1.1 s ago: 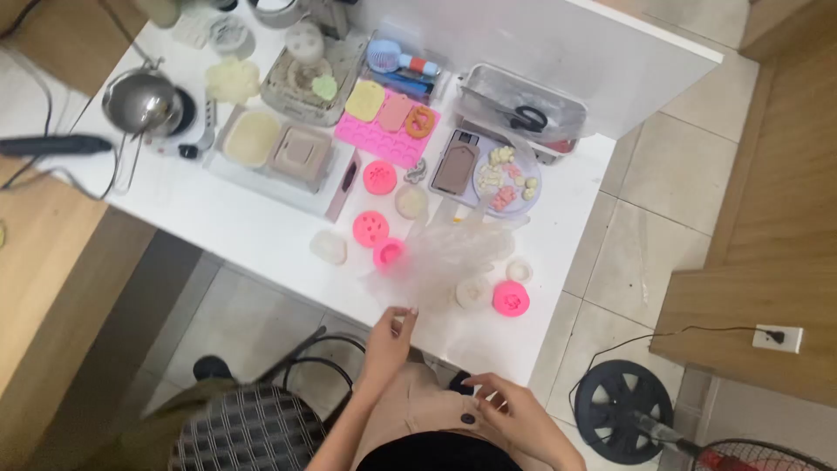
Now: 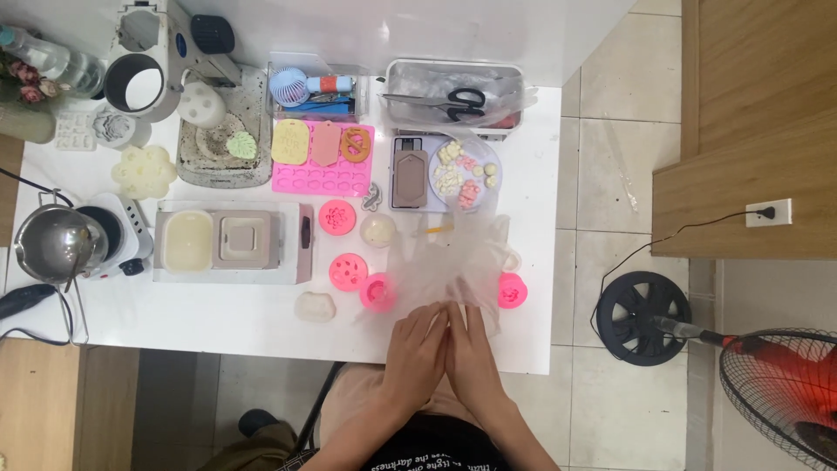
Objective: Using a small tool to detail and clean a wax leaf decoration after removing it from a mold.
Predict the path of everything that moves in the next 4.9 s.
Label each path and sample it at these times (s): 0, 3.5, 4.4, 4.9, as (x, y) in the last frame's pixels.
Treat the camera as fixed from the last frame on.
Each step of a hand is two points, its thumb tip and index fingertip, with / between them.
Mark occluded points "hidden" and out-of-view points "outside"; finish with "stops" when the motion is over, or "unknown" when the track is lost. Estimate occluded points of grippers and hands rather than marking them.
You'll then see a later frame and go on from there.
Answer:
right hand: (449, 330)/(449, 298) (301, 184)/(272, 164) (494, 189)/(434, 139) (574, 277)/(568, 224)

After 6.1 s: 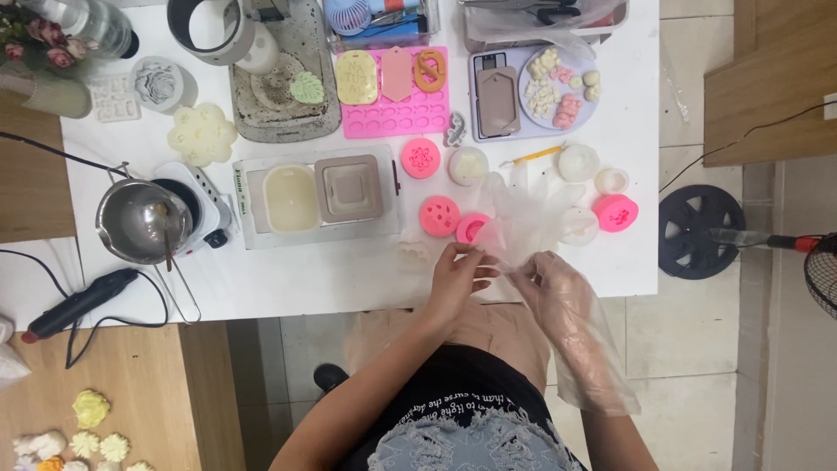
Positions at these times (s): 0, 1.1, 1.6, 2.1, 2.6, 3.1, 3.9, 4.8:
translucent round silicone figurine mold: (468, 166) (468, 166) (468, 166) (468, 166) (468, 166) (468, 166) (468, 162) (496, 161)
cream wax figurine: (468, 165) (468, 165) (468, 165) (468, 165) (468, 165) (468, 165) (467, 162) (497, 157)
left hand: (478, 246)/(477, 250) (487, 253)/(480, 249) (469, 270)/(476, 251) (399, 217)/(405, 155) (308, 184)/(342, 123) (205, 168)/(288, 80) (285, 267)/(335, 216) (497, 169)/(490, 134)
right hand: (510, 271)/(524, 274) (533, 258)/(543, 267) (497, 276)/(475, 257) (452, 318)/(450, 307) (404, 337)/(399, 331) (370, 387)/(365, 378) (452, 184)/(476, 141) (467, 211)/(518, 122)

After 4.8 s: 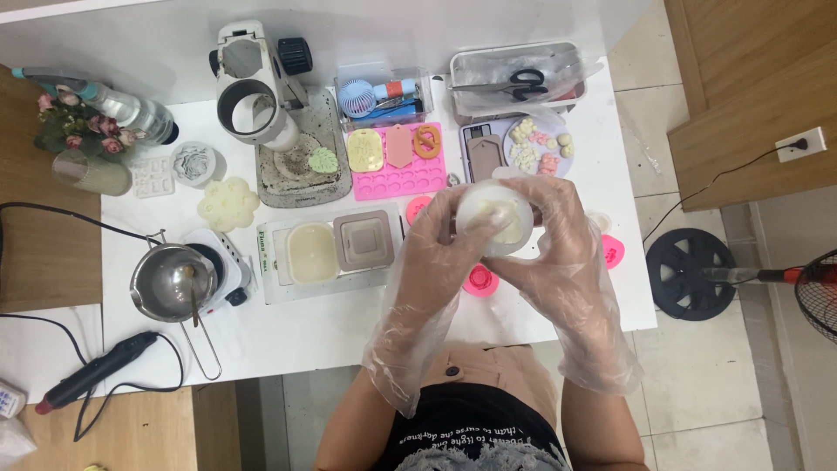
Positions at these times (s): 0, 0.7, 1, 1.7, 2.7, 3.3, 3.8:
translucent round silicone figurine mold: (494, 218) (491, 223) (493, 224) (473, 209) (487, 234) (479, 233) (480, 231)
cream wax figurine: (494, 216) (492, 222) (493, 224) (476, 215) (486, 233) (476, 231) (468, 227)
left hand: (494, 220)/(486, 194) (461, 199)/(481, 206) (455, 192)/(483, 203) (437, 210)/(459, 195) (451, 197)/(473, 195) (442, 190)/(479, 207) (444, 189)/(480, 200)
right hand: (472, 256)/(506, 182) (532, 195)/(494, 213) (541, 198)/(506, 212) (522, 204)/(488, 211) (524, 210)/(505, 223) (523, 212)/(486, 216) (503, 227)/(484, 213)

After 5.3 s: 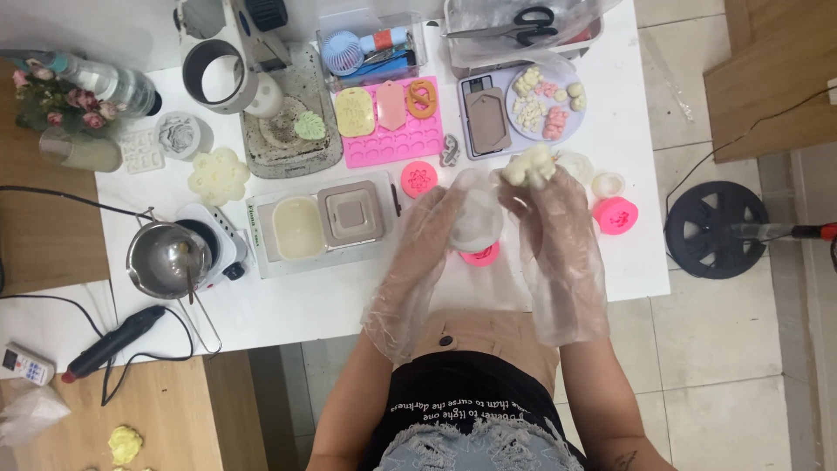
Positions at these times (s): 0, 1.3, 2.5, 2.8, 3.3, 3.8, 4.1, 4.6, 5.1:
translucent round silicone figurine mold: (475, 221) hidden (509, 210) stops
cream wax figurine: (528, 167) (550, 204) (550, 216) (592, 191) (605, 82) (579, 79) (578, 79) (566, 79) (566, 79)
left hand: (462, 183)/(470, 199) (503, 190)/(512, 185) (509, 215)/(525, 209) (518, 218)/(537, 217) (508, 237)/(517, 238) (531, 228)/(540, 232) (527, 231)/(537, 234) (524, 236)/(533, 238) (501, 252)/(515, 250)
right hand: (529, 181)/(520, 167) (549, 230)/(546, 199) (535, 236)/(555, 193) (577, 210)/(599, 176) (607, 88)/(618, 76) (578, 84)/(588, 78) (575, 82)/(580, 83) (593, 69)/(580, 77) (631, 75)/(614, 75)

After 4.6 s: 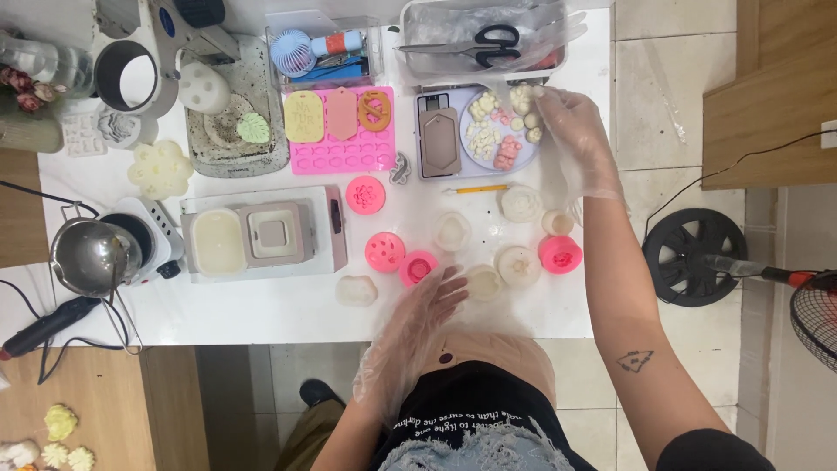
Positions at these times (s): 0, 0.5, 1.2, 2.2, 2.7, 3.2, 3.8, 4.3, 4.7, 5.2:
translucent round silicone figurine mold: (452, 232) (452, 232) (452, 232) (452, 232) (452, 232) (437, 255) (435, 310) stops
pink round mold with deep cavity: (420, 268) (420, 268) (420, 268) (407, 269) (400, 302) stops
translucent oval silicone mold: (484, 283) (484, 283) (484, 283) (484, 283) (484, 283) (484, 283) (484, 283) (470, 303) stops
white round patterned silicone mold: (518, 266) (518, 266) (518, 266) (518, 266) (518, 266) (518, 266) (518, 266) (518, 266) (517, 267) (516, 303)
left hand: (434, 272)/(455, 269) (410, 287)/(435, 280) (302, 330)/(342, 315) (245, 312)/(278, 310) (257, 311)/(291, 308) (283, 308)/(313, 304) (355, 311)/(374, 305) (361, 324)/(380, 318) (368, 314)/(385, 308) (370, 323)/(384, 318)
right hand: (536, 93)/(527, 98) (571, 107)/(561, 101) (376, 229)/(383, 215) (387, 284)/(413, 254) (396, 277)/(415, 248) (428, 270)/(434, 237) (449, 322)/(446, 279) (467, 314)/(473, 286) (524, 296)/(510, 252) (514, 317)/(518, 288)

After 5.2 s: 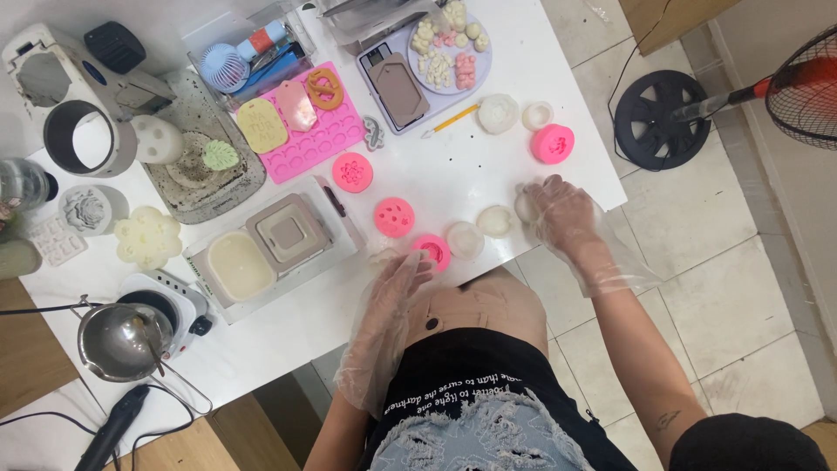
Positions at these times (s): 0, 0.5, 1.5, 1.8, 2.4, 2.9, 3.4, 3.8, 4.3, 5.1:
bright pink round silicone mold: (552, 144) (548, 139) (571, 195) stops
small translucent silicone mold: (538, 115) (538, 115) (535, 116) (563, 135) (559, 169) stops
translucent white round silicone mold: (497, 113) (497, 113) (497, 113) (497, 113) (507, 117) (523, 155) (520, 166) stops
coral pink mold with small holes: (394, 217) (394, 217) (394, 217) (394, 217) (394, 217) (394, 217) (394, 217) (392, 211) (460, 174) (488, 183)
left hand: (413, 260)/(422, 257) (421, 257)/(433, 250) (442, 246)/(449, 243) (429, 254)/(436, 248) (429, 252)/(438, 248) (392, 260)/(401, 257) (386, 260)/(399, 255) (377, 268)/(390, 263) (367, 271)/(382, 262) (350, 286)/(362, 278)
right hand: (536, 213)/(529, 187) (530, 157)/(567, 116) (532, 123)/(537, 91) (561, 141)/(568, 115) (507, 139)/(520, 86) (518, 177)/(524, 139) (521, 185)/(517, 146) (396, 233)/(392, 181) (457, 196)/(457, 160) (368, 176)/(340, 150)

